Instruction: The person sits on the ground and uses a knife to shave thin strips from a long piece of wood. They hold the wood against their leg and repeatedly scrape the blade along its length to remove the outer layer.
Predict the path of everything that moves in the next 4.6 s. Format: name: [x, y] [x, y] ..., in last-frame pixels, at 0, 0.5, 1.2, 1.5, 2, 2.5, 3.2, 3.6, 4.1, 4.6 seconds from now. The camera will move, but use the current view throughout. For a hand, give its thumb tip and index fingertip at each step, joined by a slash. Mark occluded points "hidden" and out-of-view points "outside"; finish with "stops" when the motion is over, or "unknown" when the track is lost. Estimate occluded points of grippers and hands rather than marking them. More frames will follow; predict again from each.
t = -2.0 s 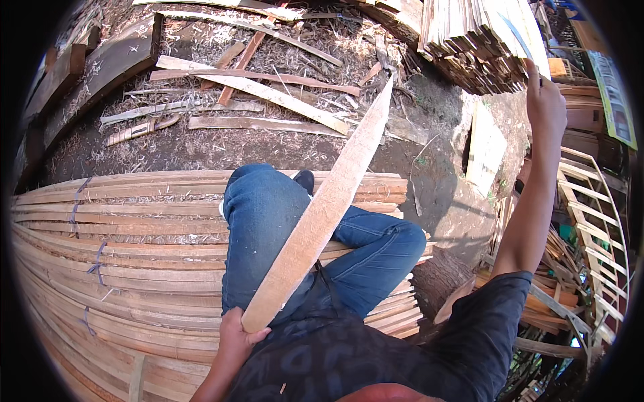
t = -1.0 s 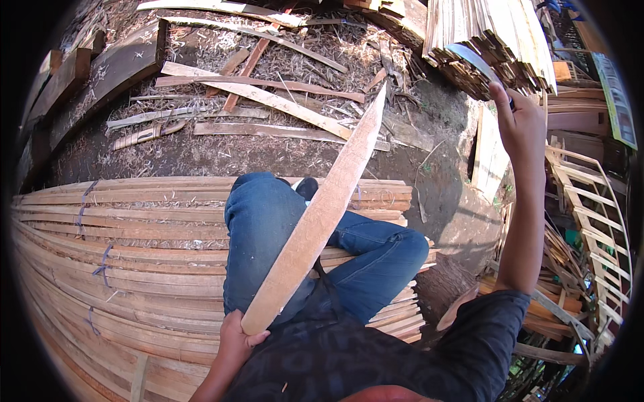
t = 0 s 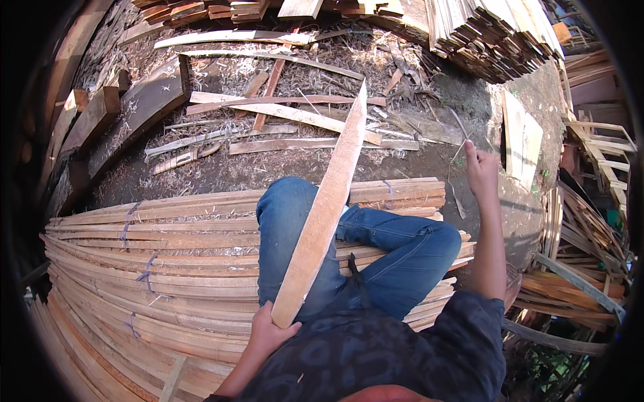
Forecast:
long pointed wooden slat: [326, 208] [285, 212] [286, 206] [289, 212] [290, 218] [307, 221] [311, 227] [304, 228] [294, 227] [286, 223]
curved knife: [464, 133] [393, 186] [392, 152] [354, 116] [359, 134] [385, 124] [379, 106] [353, 115] [348, 129] [351, 129]
left hand: [298, 323]/[279, 315] [273, 327]/[267, 307] [273, 319]/[269, 303] [271, 322]/[269, 315] [270, 325]/[269, 321] [274, 333]/[269, 325] [273, 334]/[271, 324] [271, 334]/[268, 325] [269, 331]/[268, 325] [267, 331]/[266, 324]
right hand: [466, 140]/[474, 168] [395, 194]/[390, 221] [398, 166]/[385, 182] [361, 125]/[362, 145] [363, 142]/[358, 158] [382, 132]/[366, 157] [376, 115]/[357, 142] [350, 125]/[342, 156] [349, 136]/[347, 160] [353, 135]/[347, 159]

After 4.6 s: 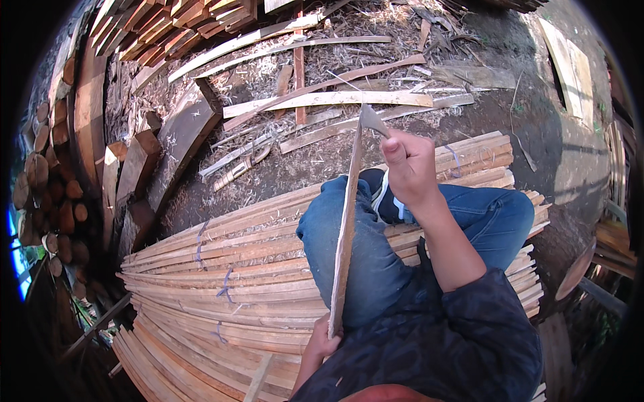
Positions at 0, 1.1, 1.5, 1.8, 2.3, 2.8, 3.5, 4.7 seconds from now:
long pointed wooden slat: [347, 223] [318, 219] [311, 219] [322, 217] [333, 210] [332, 210] [369, 212] [367, 213]
curved knife: [378, 126] [398, 105] [362, 146] [357, 155] [426, 65] [395, 68] [406, 188] [376, 160]
left hand: [339, 334]/[339, 327] [337, 332]/[339, 325] [329, 329]/[335, 320] [335, 328]/[339, 321] [337, 323]/[339, 319] [339, 325]/[340, 322] [349, 322]/[346, 317] [351, 320]/[352, 313]
right hand: [380, 138]/[386, 158] [403, 118]/[398, 144] [369, 160]/[375, 175] [365, 177]/[394, 181] [429, 79]/[432, 113] [405, 84]/[415, 118] [406, 206]/[425, 208] [378, 179]/[413, 158]

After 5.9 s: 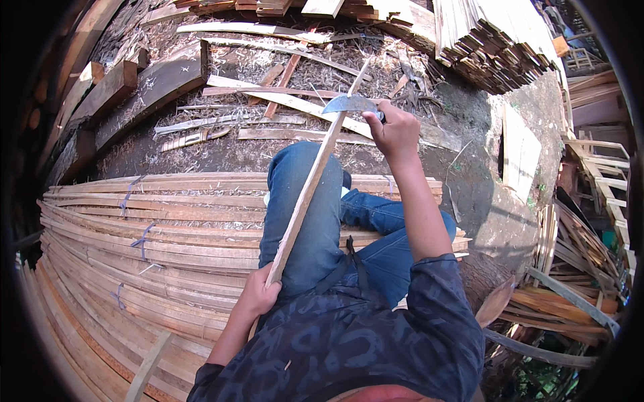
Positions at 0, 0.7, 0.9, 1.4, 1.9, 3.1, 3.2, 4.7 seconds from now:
long pointed wooden slat: [316, 173] [323, 172] [327, 177] [336, 186] [349, 194] [343, 182] [342, 184] [349, 179]
curved knife: [362, 105] [427, 79] [399, 141] [378, 145] [392, 153] [370, 173] [377, 144] [497, 52]
left hand: [276, 284]/[281, 269] [278, 283]/[275, 279] [280, 285]/[275, 282] [304, 289]/[278, 282] [300, 287]/[276, 283] [301, 279]/[278, 276] stops
right hand: [356, 112]/[381, 120] [430, 88]/[429, 112] [396, 148]/[394, 167] [383, 156]/[415, 161] [398, 162]/[436, 167] [388, 161]/[423, 156] [399, 137]/[433, 136] [497, 61]/[511, 89]

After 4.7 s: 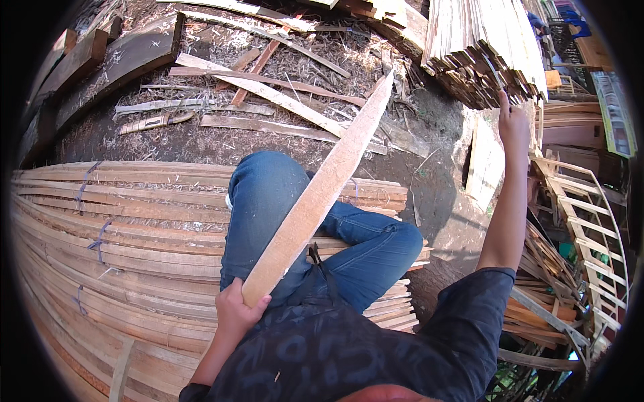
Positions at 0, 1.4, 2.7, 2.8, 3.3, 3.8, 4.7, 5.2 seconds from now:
long pointed wooden slat: [322, 191] [292, 220] [264, 179] [266, 181] [264, 194] [262, 207] [281, 198] [283, 197]
curved knife: [499, 84] [359, 257] [429, 263] [428, 262] [422, 259] [415, 258] [314, 206] [310, 211]
left hand: [271, 296]/[244, 293] outside/[247, 398] [336, 50]/[319, 46] [335, 52]/[320, 48] [335, 69]/[318, 54] [319, 125]/[293, 76] [236, 289]/[229, 291] [237, 288]/[230, 292]
right hand: [498, 94]/[502, 121] [309, 269]/[307, 284] [411, 268]/[403, 275] [409, 266]/[402, 274] [403, 265]/[397, 272] [396, 265]/[389, 274] [327, 216]/[347, 211] [323, 224]/[341, 221]

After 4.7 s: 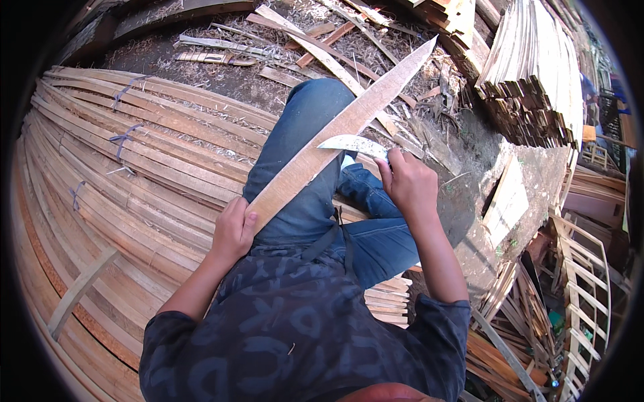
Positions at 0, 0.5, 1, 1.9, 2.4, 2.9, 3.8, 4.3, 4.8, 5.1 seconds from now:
long pointed wooden slat: [332, 139] [334, 139] [331, 142] [358, 171] [347, 171] [357, 165] [349, 167] [347, 171] [339, 131] [353, 125]
curved knife: [366, 147] [360, 152] [419, 105] [371, 152] [378, 164] [408, 152] [424, 128] [443, 215] [383, 130] [396, 112]
left hand: [256, 210]/[246, 213] [258, 209]/[247, 214] [256, 207]/[246, 215] [289, 226]/[268, 226] [290, 222]/[271, 221] [296, 220]/[276, 217] [299, 219]/[280, 216] [294, 220]/[279, 217] [279, 216]/[271, 210] [288, 213]/[281, 207]
right hand: [376, 159]/[395, 163] [369, 167]/[387, 169] [426, 126]/[437, 140] [373, 168]/[392, 181] [379, 175]/[403, 187] [406, 161]/[430, 171] [423, 140]/[438, 156] [427, 209]/[422, 220] [394, 150]/[401, 151] [420, 123]/[426, 119]

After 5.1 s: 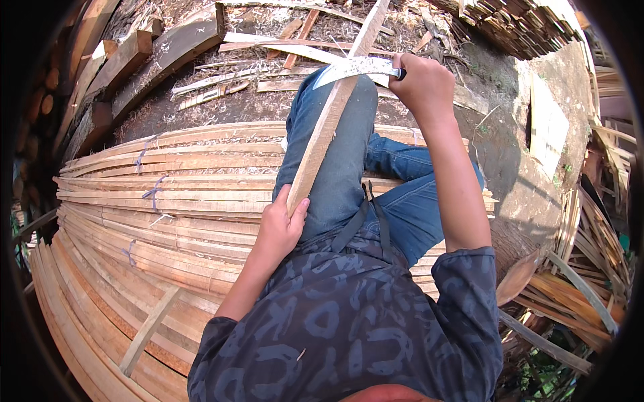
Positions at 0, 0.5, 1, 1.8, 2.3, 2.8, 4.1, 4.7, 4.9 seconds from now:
long pointed wooden slat: [339, 97] [369, 93] [362, 91] [383, 106] [380, 111] [384, 106] [382, 104] stops
curved knife: [370, 66] [401, 77] [432, 120] [396, 140] [437, 96] [438, 117] [510, 105] [562, 65] [569, 121]
left hand: [305, 201]/[300, 198] [316, 196]/[309, 192] [320, 203]/[297, 193] [336, 196]/[309, 185] [337, 192]/[311, 180] stops
right hand: [399, 66]/[403, 60] [401, 95]/[410, 97] [422, 150]/[430, 131] [412, 161]/[425, 153] [452, 119]/[465, 119] [450, 140]/[458, 144] [511, 129]/[514, 138] [555, 86]/[560, 103] [564, 132]/[561, 147]

